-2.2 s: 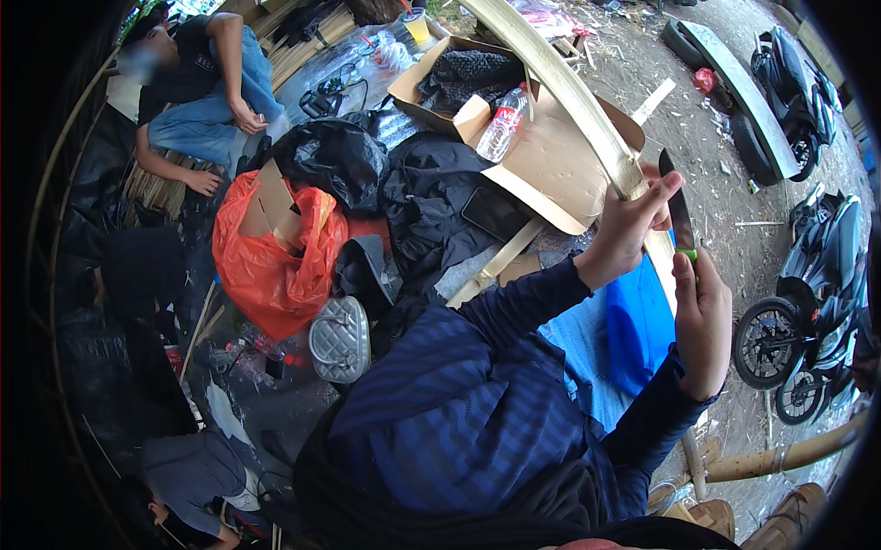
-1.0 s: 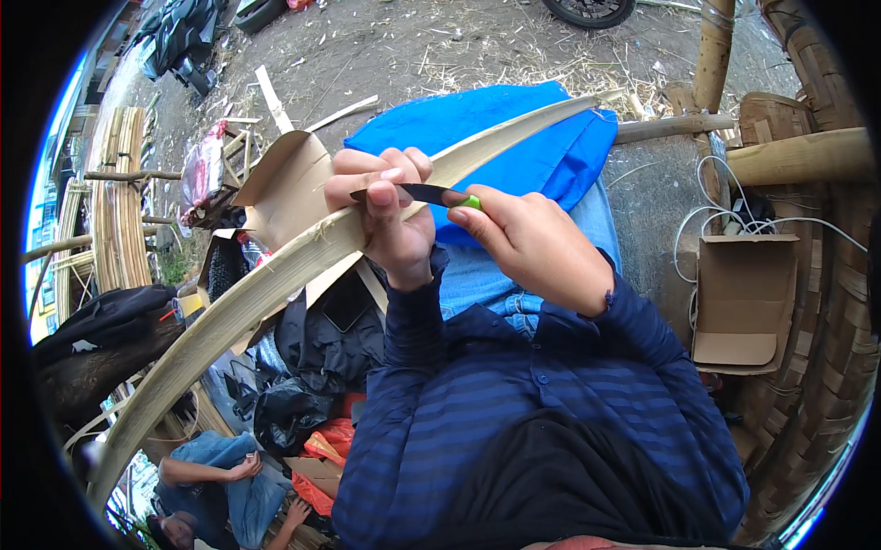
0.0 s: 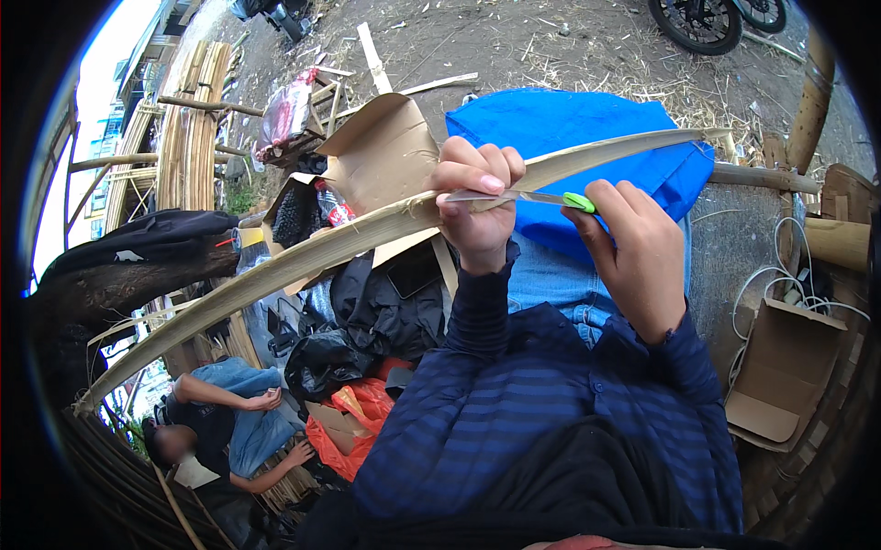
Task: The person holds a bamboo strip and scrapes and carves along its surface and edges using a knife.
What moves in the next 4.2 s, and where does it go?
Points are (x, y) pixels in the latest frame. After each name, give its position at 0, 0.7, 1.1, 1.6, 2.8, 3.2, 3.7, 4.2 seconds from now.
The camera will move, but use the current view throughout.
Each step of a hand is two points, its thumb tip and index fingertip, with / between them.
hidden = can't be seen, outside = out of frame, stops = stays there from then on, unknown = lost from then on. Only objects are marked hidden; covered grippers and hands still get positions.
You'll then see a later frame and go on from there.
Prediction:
long bamboo strip: (424, 210) (423, 194) (466, 166) (457, 146) (437, 205) (423, 199) (425, 192) (431, 197)
green-handled knife: (545, 198) (538, 185) (588, 149) (580, 119) (558, 207) (546, 207) (553, 182) (546, 200)
left hand: (432, 211)/(494, 185) (434, 172)/(489, 178) (497, 147)/(523, 144) (486, 117)/(518, 102) (479, 185)/(518, 197) (461, 176)/(501, 185) (442, 188)/(470, 124) (460, 172)/(510, 172)
right hand: (575, 218)/(597, 207) (565, 201)/(585, 194) (587, 168)/(587, 154) (583, 142)/(585, 134) (572, 231)/(586, 221) (561, 226)/(574, 221) (568, 210)/(574, 229) (567, 213)/(578, 243)

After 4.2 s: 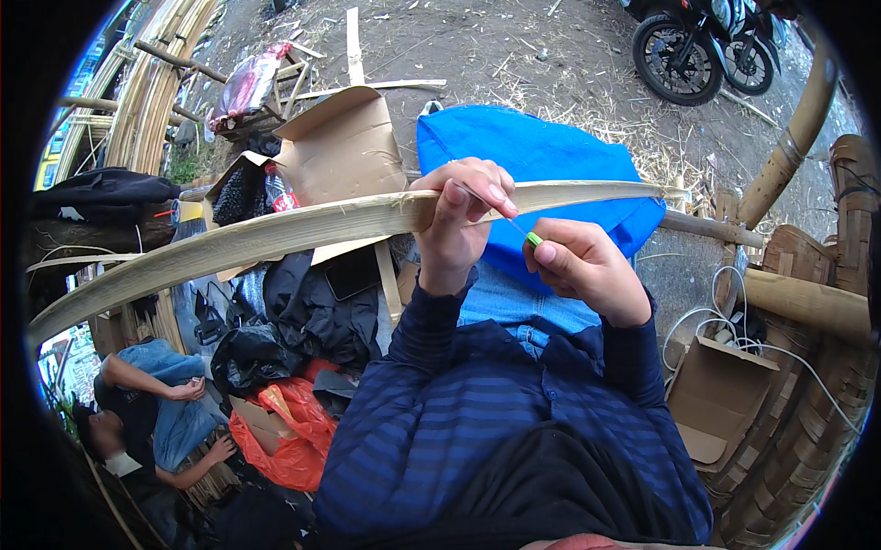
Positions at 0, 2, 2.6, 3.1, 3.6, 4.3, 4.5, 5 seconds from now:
long bamboo strip: (410, 210) (400, 227) (432, 222) (427, 245) (401, 202) (371, 214) (370, 218) (395, 211)
green-handled knife: (518, 228) (575, 212) (572, 206) (625, 187) (566, 187) (570, 185) (567, 188) (541, 193)
left hand: (446, 190)/(493, 198) (369, 217)/(429, 225) (384, 217)/(428, 232) (397, 238)/(420, 248) (350, 159)/(368, 205) (330, 183)/(349, 216) (328, 185)/(349, 220) (372, 172)/(388, 214)
right hand: (538, 245)/(541, 274) (581, 233)/(592, 249) (582, 219)/(595, 237) (616, 202)/(622, 223) (581, 203)/(592, 220) (569, 206)/(581, 227) (559, 212)/(574, 229) (539, 217)/(554, 234)

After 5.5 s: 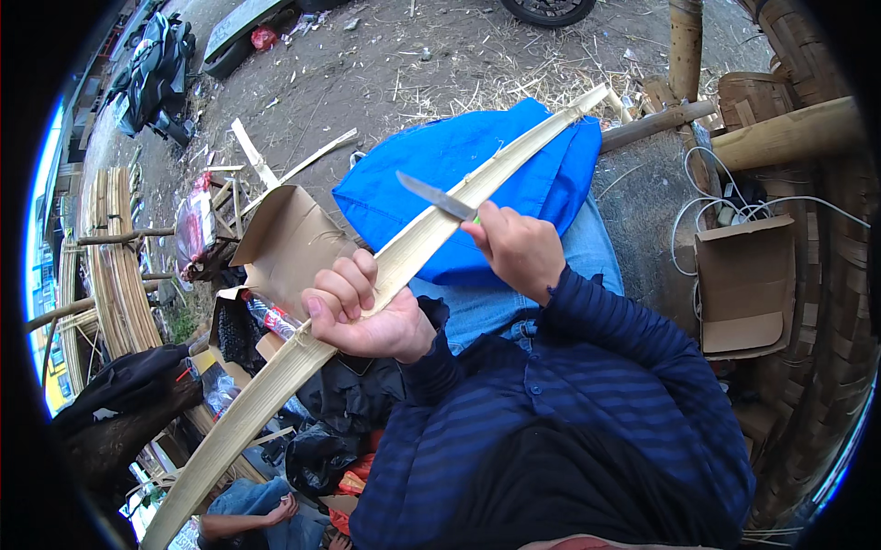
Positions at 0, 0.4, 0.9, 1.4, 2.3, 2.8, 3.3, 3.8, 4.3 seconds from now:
long bamboo strip: (351, 309) (334, 318) (320, 344) (321, 360) (294, 349) (308, 331) (292, 330) (299, 306) (307, 295)
green-handled knife: (457, 209) (497, 169) (500, 161) (564, 140) (533, 149) (472, 201) (535, 158) (462, 213) (414, 235)
left hand: (310, 295)/(344, 315) (293, 305)/(328, 325) (284, 332)/(314, 347) (294, 382)/(312, 374) (245, 344)/(276, 368) (256, 318)/(287, 343) (241, 325)/(270, 348) (256, 296)/(279, 321) (265, 283)/(293, 306)
right hand: (472, 227)/(496, 227) (498, 195)/(520, 199) (516, 182)/(536, 192) (558, 160)/(573, 177) (539, 167)/(557, 179) (498, 202)/(522, 209) (537, 179)/(555, 189) (475, 223)/(500, 227) (422, 253)/(444, 252)

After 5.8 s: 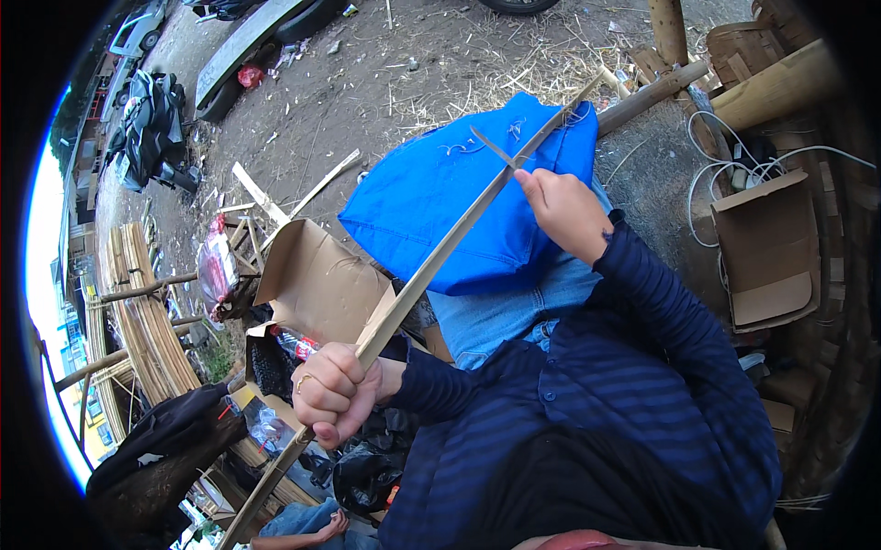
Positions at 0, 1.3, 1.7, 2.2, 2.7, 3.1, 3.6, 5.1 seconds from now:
long bamboo strip: (347, 377) (322, 382) (314, 382) (314, 384) (313, 385) (317, 383) (317, 380) (325, 355)
green-handled knife: (508, 161) (464, 238) (483, 202) (548, 126) (552, 130) (574, 129) (656, 113) (647, 72)
left hand: (322, 428)/(337, 411) (279, 416)/(306, 412) (267, 401)/(295, 410) (264, 404)/(292, 414) (265, 402)/(292, 411) (265, 404)/(292, 413) (264, 406)/(291, 418) (270, 378)/(297, 389)
right hand: (528, 177)/(545, 196) (488, 232)/(513, 229) (508, 199)/(533, 197) (542, 150)/(564, 156) (561, 138)/(578, 150) (586, 124)/(594, 156) (654, 113)/(672, 126) (651, 80)/(673, 101)

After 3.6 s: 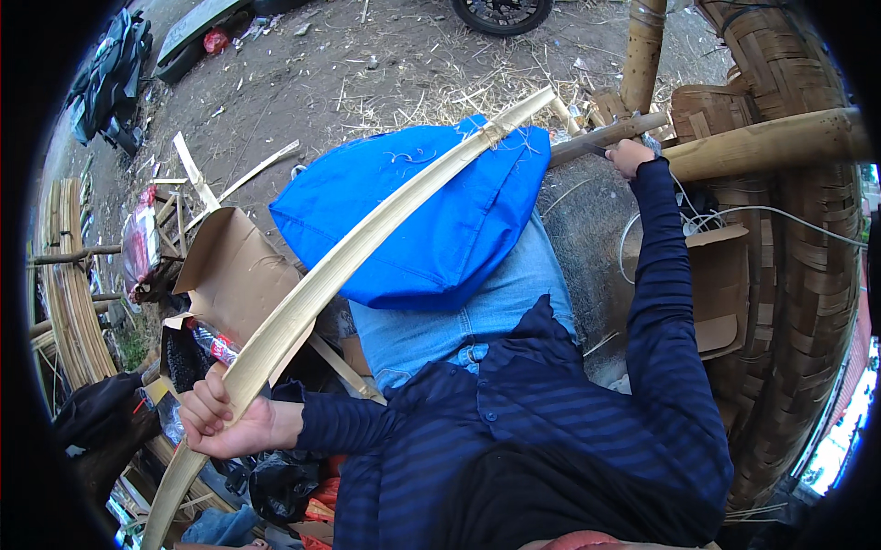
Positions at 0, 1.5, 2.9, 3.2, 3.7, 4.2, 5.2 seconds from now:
long bamboo strip: (237, 392) (246, 368) (263, 405) (279, 402) (249, 406) (257, 358) (257, 316)
green-handled knife: (606, 153) (609, 114) (413, 243) (398, 268) (468, 181) (406, 230) (388, 240)
left hand: (184, 419)/(211, 431) (191, 390)/(218, 403) (267, 392)/(292, 386) (280, 386)/(302, 385) (225, 414)/(255, 411) (228, 347)/(258, 358) (220, 301)/(252, 325)
right hand: (604, 152)/(619, 167) (611, 123)/(628, 146) (428, 252)/(452, 263) (412, 287)/(440, 286) (488, 199)/(504, 216) (426, 249)/(444, 244) (408, 254)/(431, 254)

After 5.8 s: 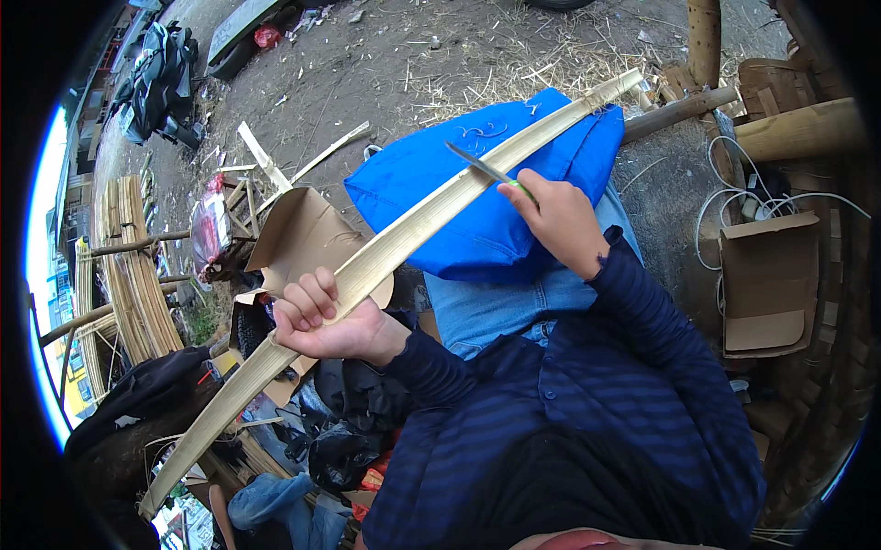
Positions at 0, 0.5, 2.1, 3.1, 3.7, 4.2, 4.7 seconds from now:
long bamboo strip: (319, 316) (322, 320) (330, 367) (281, 361) (289, 376) (292, 377) (298, 364)
green-handled knife: (497, 175) (476, 186) (558, 131) (487, 156) (513, 210) (477, 345) (634, 134)
blue cloth: (485, 186) (485, 186) (485, 186) (473, 145) (501, 156) (514, 206) (510, 209)
left hand: (274, 310)/(306, 328) (281, 314)/(314, 333) (293, 401)/(318, 390) (254, 431)/(278, 431) (249, 424)/(278, 421) (252, 419)/(277, 419) (256, 403)/(277, 400)
right hand: (505, 196)/(527, 202) (493, 202)/(513, 205) (571, 142)/(591, 165) (522, 164)/(534, 163) (553, 225)/(555, 227) (507, 359)/(520, 343) (613, 149)/(628, 153)

